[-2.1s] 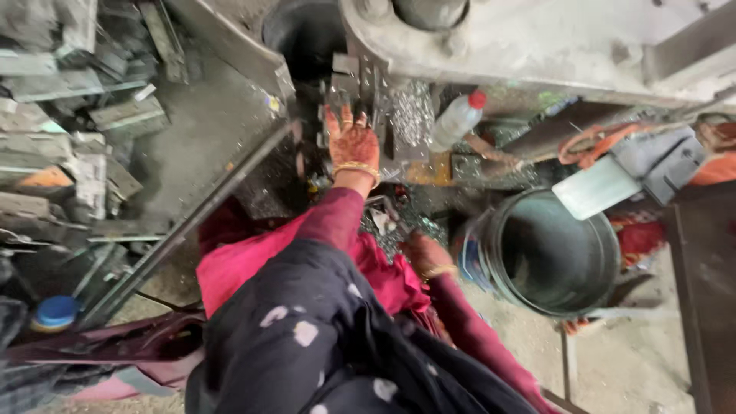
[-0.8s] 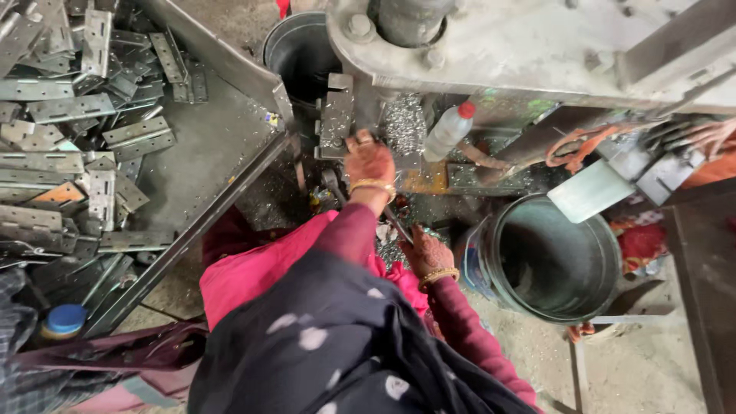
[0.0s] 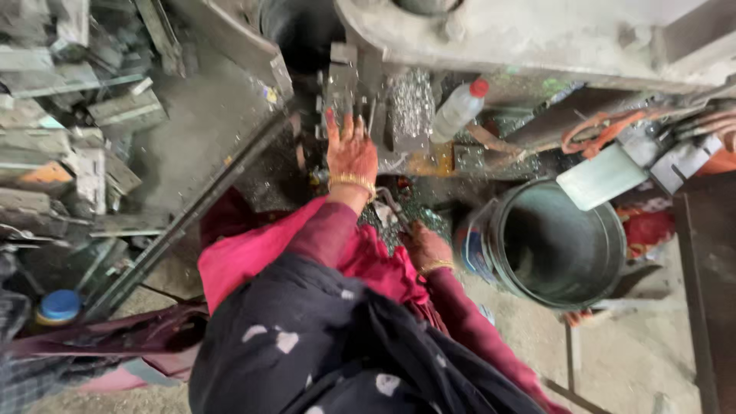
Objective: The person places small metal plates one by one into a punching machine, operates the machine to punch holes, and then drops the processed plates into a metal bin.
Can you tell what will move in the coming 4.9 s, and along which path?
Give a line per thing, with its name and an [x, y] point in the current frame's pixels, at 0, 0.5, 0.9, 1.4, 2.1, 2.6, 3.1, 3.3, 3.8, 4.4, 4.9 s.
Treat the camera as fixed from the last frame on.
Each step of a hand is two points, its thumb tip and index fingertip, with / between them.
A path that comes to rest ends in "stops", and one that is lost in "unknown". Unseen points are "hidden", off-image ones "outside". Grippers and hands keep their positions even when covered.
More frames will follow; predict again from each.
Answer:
bent metal lever handle: [397, 214] [400, 208] [400, 216] [402, 218] [395, 193] [395, 193] [394, 202] [398, 203] [399, 207] [399, 217] [398, 203]
steel hinge plate: [344, 109] [350, 90] [349, 84] [348, 88] [257, 114] hidden hidden hidden hidden hidden hidden
steel hinge plate: hidden hidden hidden hidden hidden [215, 86] [334, 118] [357, 137] [347, 117] [348, 97] [347, 81]
left hand: [366, 139]/[362, 124] [373, 129]/[368, 118] [365, 130]/[364, 129] [380, 117]/[378, 108] [256, 123]/[233, 112] [217, 96]/[217, 99] [344, 144]/[344, 113] [378, 161]/[368, 153] [370, 148]/[369, 137] [371, 132]/[369, 129] [367, 124]/[368, 119]
right hand: [403, 231]/[417, 229] [404, 240]/[418, 238] [401, 239]/[415, 238] [401, 247]/[406, 242] [425, 204]/[445, 183] [423, 214]/[442, 197] [400, 227]/[419, 211] [399, 227]/[420, 214] [402, 233]/[417, 230] [400, 240]/[414, 234] [405, 242]/[418, 238]

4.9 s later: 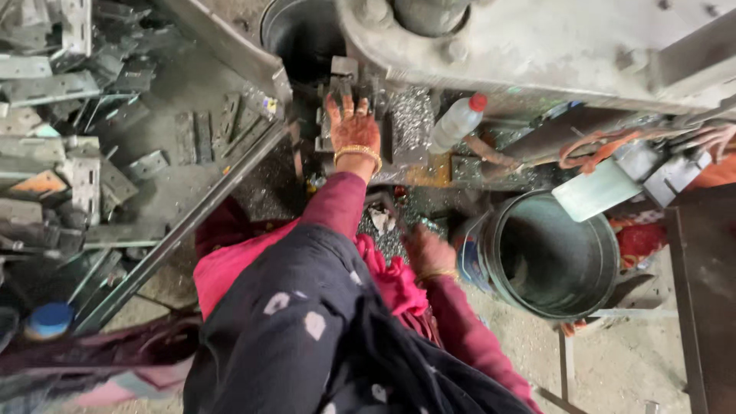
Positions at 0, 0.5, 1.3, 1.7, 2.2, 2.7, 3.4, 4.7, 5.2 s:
bent metal lever handle: [394, 214] [395, 213] [395, 230] [394, 230] [398, 227] [406, 227] [397, 223] [395, 210] [394, 224]
steel hinge plate: [344, 94] [362, 152] [346, 118] [346, 115] [350, 111] hidden hidden hidden hidden
steel hinge plate: [228, 117] [228, 117] [228, 117] [228, 117] [228, 117] [228, 117] [211, 126] [357, 159] [340, 134]
left hand: [364, 136]/[364, 131] [367, 179]/[370, 166] [373, 150]/[367, 141] [372, 143]/[372, 133] [375, 134]/[374, 128] [286, 141]/[267, 121] [229, 142]/[213, 122] [374, 181]/[374, 167] [356, 149]/[356, 128]
right hand: [401, 252]/[413, 247] [412, 239]/[417, 232] [404, 251]/[414, 239] [406, 252]/[414, 243] [410, 253]/[417, 248] [415, 251]/[420, 246] [410, 252]/[417, 244] [416, 225]/[420, 205] [398, 247]/[408, 239]

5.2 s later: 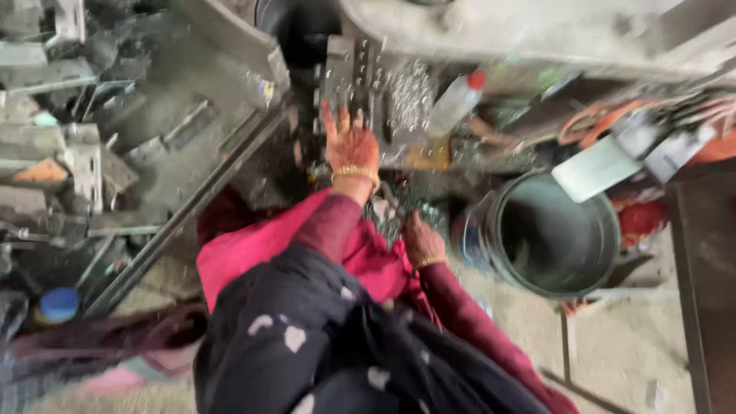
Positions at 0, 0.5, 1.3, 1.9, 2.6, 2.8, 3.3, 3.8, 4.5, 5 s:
bent metal lever handle: [399, 207] [404, 203] [397, 223] [403, 212] [400, 219] [400, 215] [399, 216] [399, 208] [405, 212] [392, 193]
steel hinge plate: [344, 113] [346, 93] [350, 85] [376, 102] [347, 112] [346, 102] [344, 103] [345, 84] hidden hidden
steel hinge plate: [239, 135] [239, 135] [239, 135] [239, 135] [239, 135] [239, 135] [239, 135] [239, 135] [220, 122] [287, 152]
left hand: [360, 132]/[359, 110] [367, 129]/[364, 122] [375, 113]/[373, 102] [394, 121]/[386, 115] [370, 141]/[371, 134] [371, 130]/[369, 122] [371, 127]/[370, 118] [370, 119]/[364, 110] [251, 141]/[223, 110] [293, 155]/[293, 133]
right hand: [403, 231]/[414, 223] [410, 233]/[421, 226] [404, 244]/[410, 240] [410, 232]/[419, 218] [408, 249]/[420, 236] [412, 240]/[424, 224] [410, 240]/[415, 230] [415, 240]/[422, 232] [415, 246]/[424, 234] [385, 220]/[396, 205]

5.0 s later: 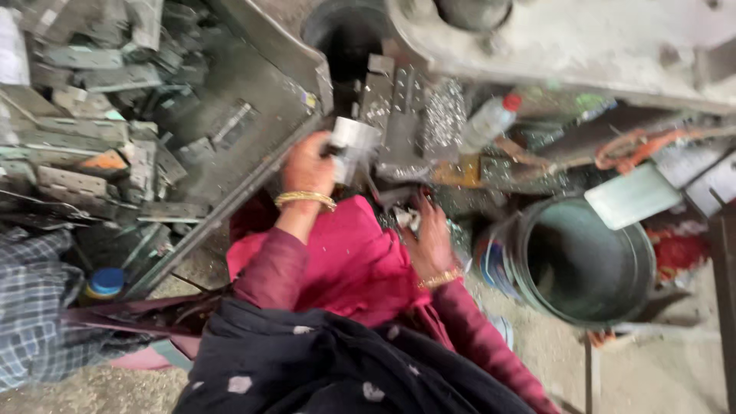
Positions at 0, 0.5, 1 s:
bent metal lever handle: [419, 198] [420, 189] [421, 219]
steel hinge plate: [352, 147] [384, 134] [392, 115]
left hand: [327, 153]/[329, 132] [388, 150]/[380, 121] [405, 143]/[401, 132]
right hand: [409, 224]/[421, 209] [431, 204]/[447, 189] [426, 244]/[437, 234]

